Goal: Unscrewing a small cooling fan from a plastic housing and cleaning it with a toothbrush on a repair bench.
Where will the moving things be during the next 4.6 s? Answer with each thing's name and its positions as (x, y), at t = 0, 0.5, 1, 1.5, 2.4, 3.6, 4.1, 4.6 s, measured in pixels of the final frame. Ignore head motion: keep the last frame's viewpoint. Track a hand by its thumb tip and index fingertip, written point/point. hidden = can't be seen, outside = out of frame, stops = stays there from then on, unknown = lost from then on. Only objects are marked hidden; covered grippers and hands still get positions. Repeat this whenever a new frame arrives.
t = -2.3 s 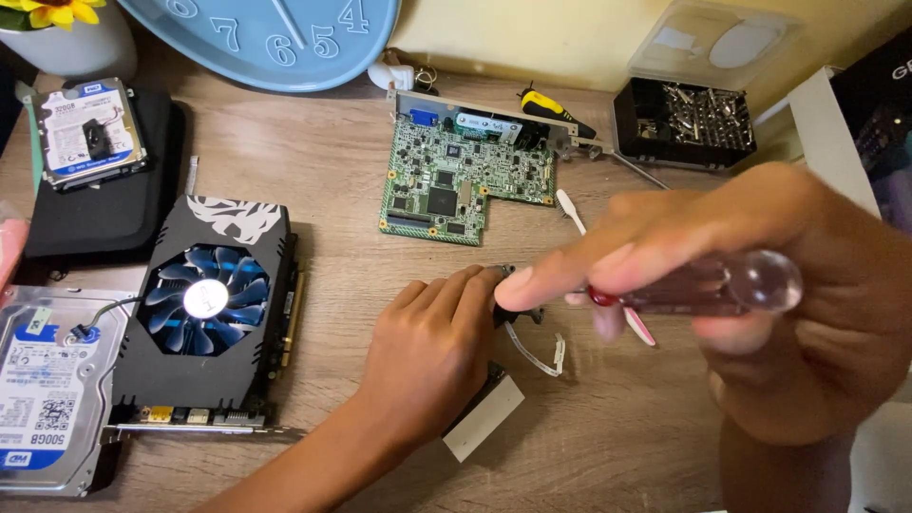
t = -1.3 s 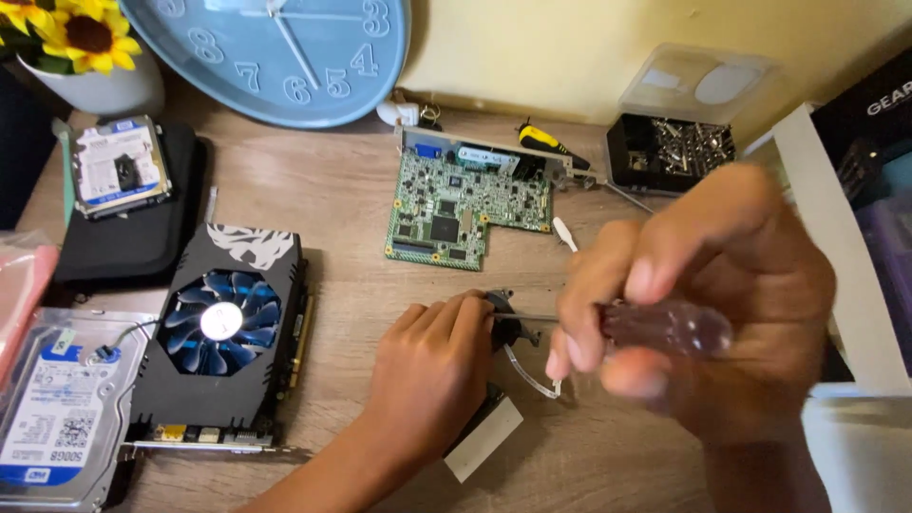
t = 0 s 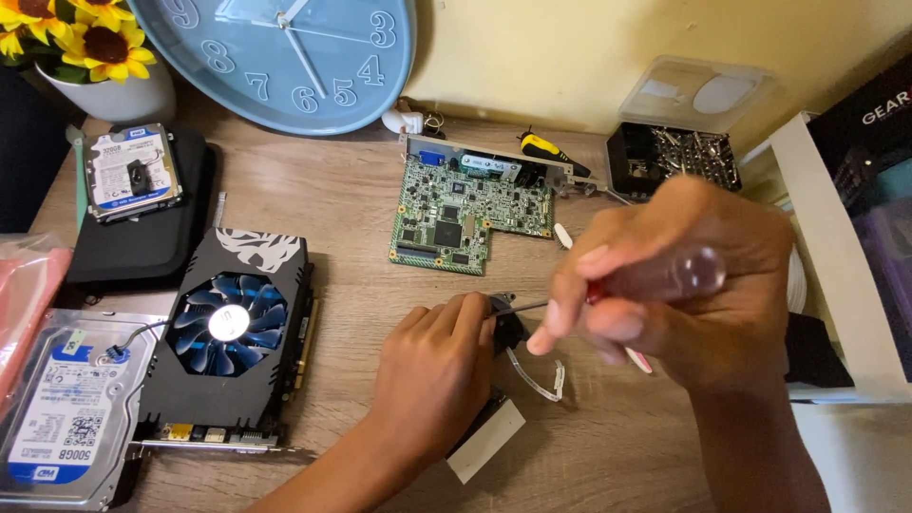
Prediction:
long screwdriver with clear and red handle: (598, 291) (603, 276) (576, 257) (568, 285) (586, 292) (574, 277) (578, 260) (670, 243)
left hand: (487, 321)/(482, 333) (466, 326)/(473, 330) (458, 328)/(475, 334) (475, 315)/(472, 327) (471, 322)/(468, 318) (470, 340)/(472, 319) (476, 328)/(466, 334) (481, 320)/(465, 332)
right hand: (597, 312)/(598, 280) (575, 299)/(601, 271) (597, 284)/(526, 207) (564, 310)/(511, 288) (544, 311)/(496, 286) (527, 316)/(480, 284) (544, 296)/(515, 288) (599, 292)/(576, 278)

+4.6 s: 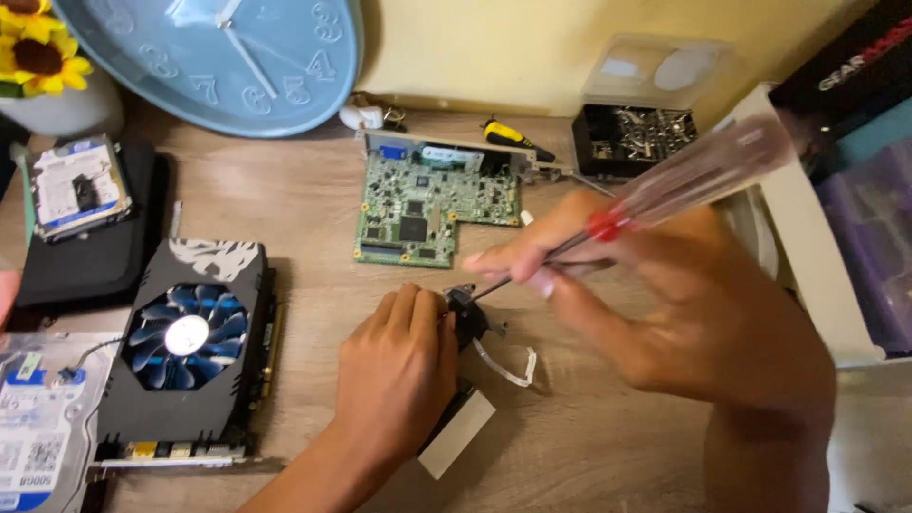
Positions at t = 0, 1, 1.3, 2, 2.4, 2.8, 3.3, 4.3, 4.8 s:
long screwdriver with clear and red handle: (606, 225) hidden hidden (598, 275) (556, 305) (544, 307) (533, 308) (539, 335) (539, 335)
small fan-like color wheel with ribbon cable: (466, 316) hidden hidden (467, 314) (470, 320) (470, 324) (437, 323) (429, 276) (454, 291)
left hand: (449, 314)/(434, 327) (510, 253)/(512, 263) (500, 256)/(510, 261) (489, 335)/(448, 308) (486, 333)/(458, 306) (497, 333)/(467, 302) (411, 317)/(432, 302) (393, 314)/(435, 226) (422, 313)/(456, 241)
right hand: (542, 280)/(515, 268) (774, 206)/(735, 207) (790, 215)/(752, 215) (578, 307)/(554, 283) (549, 341)/(525, 302) (544, 342)/(521, 307) (544, 343)/(520, 310) (534, 341)/(533, 324) (501, 312)/(495, 328)

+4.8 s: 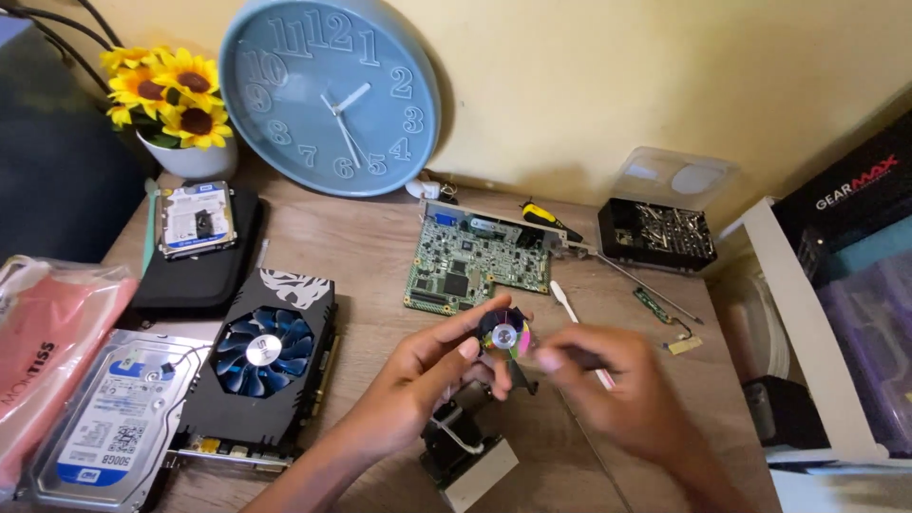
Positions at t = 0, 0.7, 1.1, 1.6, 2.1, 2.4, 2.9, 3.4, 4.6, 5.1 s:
small fan-like color wheel with ribbon cable: (503, 333) (504, 294) (497, 314) (500, 322) (499, 330) stops
pink and white toothbrush: (583, 332) (583, 332) (583, 332) (598, 346) (583, 336) (570, 344) (572, 361) (591, 339) (571, 358) (570, 356)
left hand: (478, 347)/(507, 294) (505, 344)/(506, 254) (498, 361)/(495, 283) (510, 366)/(495, 290) (509, 369)/(491, 302) (506, 371)/(487, 304) (503, 373)/(496, 305) (514, 377)/(494, 311) (502, 368)/(484, 300) (511, 374)/(493, 309)
right hand: (540, 357)/(531, 373) (520, 303)/(541, 327) (560, 290)/(562, 308) (601, 355)/(621, 368) (584, 350)/(574, 336) (581, 358)/(575, 348) (584, 375)/(592, 372) (596, 351)/(597, 341) (586, 373)/(575, 358) (579, 365)/(570, 356)

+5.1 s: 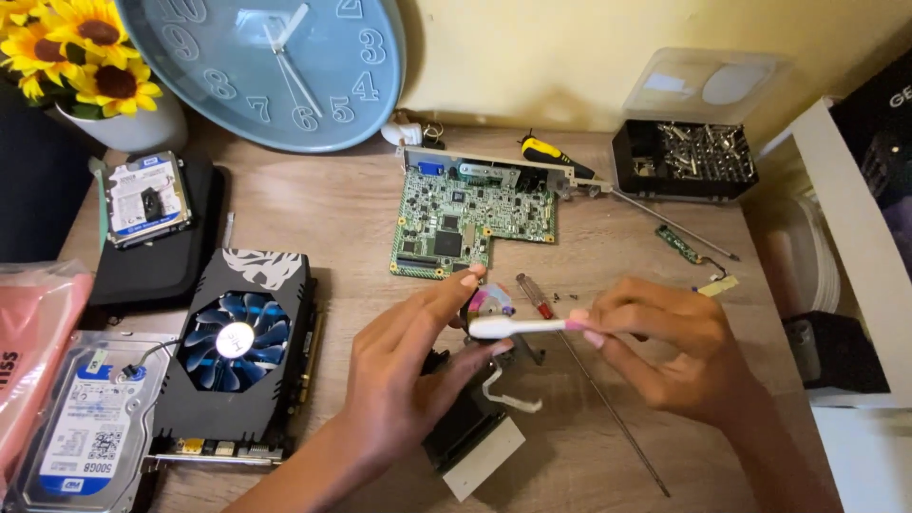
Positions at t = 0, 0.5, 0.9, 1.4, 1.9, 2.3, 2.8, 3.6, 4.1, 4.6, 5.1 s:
small fan-like color wheel with ribbon cable: (486, 306) (481, 300) (484, 298) (478, 299) (474, 301) (455, 300) (461, 296) (449, 295) (441, 291) (443, 290) (450, 280)
pink and white toothbrush: (573, 325) (583, 312) (576, 323) (578, 304) (576, 323) (567, 321) (560, 308) (579, 312) (562, 307) (566, 308) (564, 316)
left hand: (503, 352)/(471, 283) (501, 347)/(465, 265) (496, 349)/(466, 269) (492, 343)/(464, 265) (460, 320)/(478, 270) (420, 279)/(481, 254) (430, 289)/(483, 253) (412, 287)/(467, 242) (400, 275)/(469, 272) (401, 280)/(462, 266) (435, 306)/(439, 233)
right hand: (583, 336)/(572, 327) (598, 326)/(582, 313) (588, 337)/(575, 323) (592, 318)/(579, 301) (590, 339)/(574, 321) (579, 328)/(568, 313) (568, 321)/(566, 321) (589, 324)/(582, 313) (572, 322)/(556, 303) (573, 319)/(557, 302) (575, 336)/(554, 320)

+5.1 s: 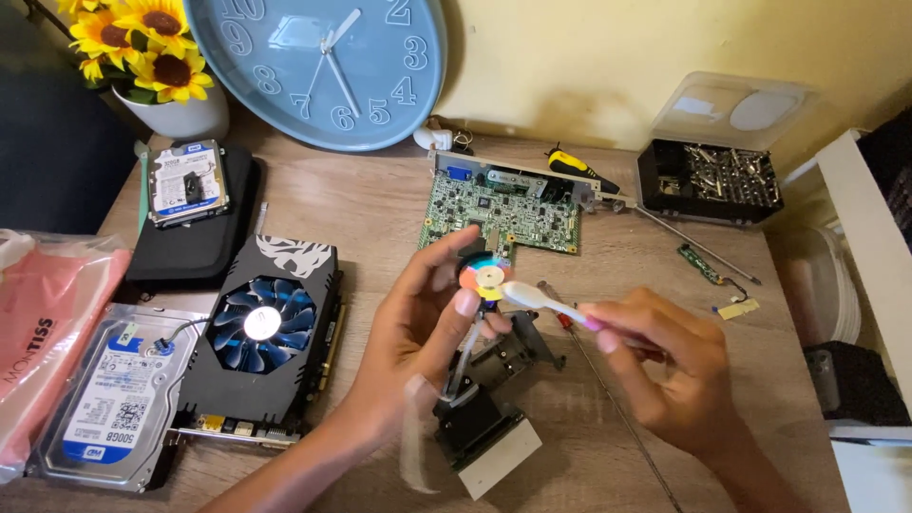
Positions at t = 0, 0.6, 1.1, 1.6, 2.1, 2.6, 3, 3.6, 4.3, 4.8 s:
small fan-like color wheel with ribbon cable: (486, 276) (494, 280) (494, 280) (496, 283) (499, 285) (503, 289) (496, 285) (502, 291) (502, 295) (501, 303)
pink and white toothbrush: (591, 322) (586, 323) (600, 330) (605, 323) (602, 332) (607, 326) (613, 324) (632, 315) (622, 313) (631, 285)
left hand: (472, 300)/(476, 230) (487, 321)/(478, 245) (489, 319)/(481, 242) (492, 323)/(484, 243) (495, 325)/(487, 252) (499, 331)/(493, 254) (490, 325)/(481, 249) (494, 331)/(487, 257) (503, 333)/(492, 261) (505, 342)/(493, 268)
right hand: (603, 342)/(582, 325) (590, 340)/(574, 325) (608, 344)/(592, 331) (613, 339)/(593, 323) (612, 340)/(597, 322) (615, 338)/(596, 321) (620, 334)/(608, 321) (642, 320)/(627, 311) (632, 323)/(616, 305) (637, 299)/(621, 286)

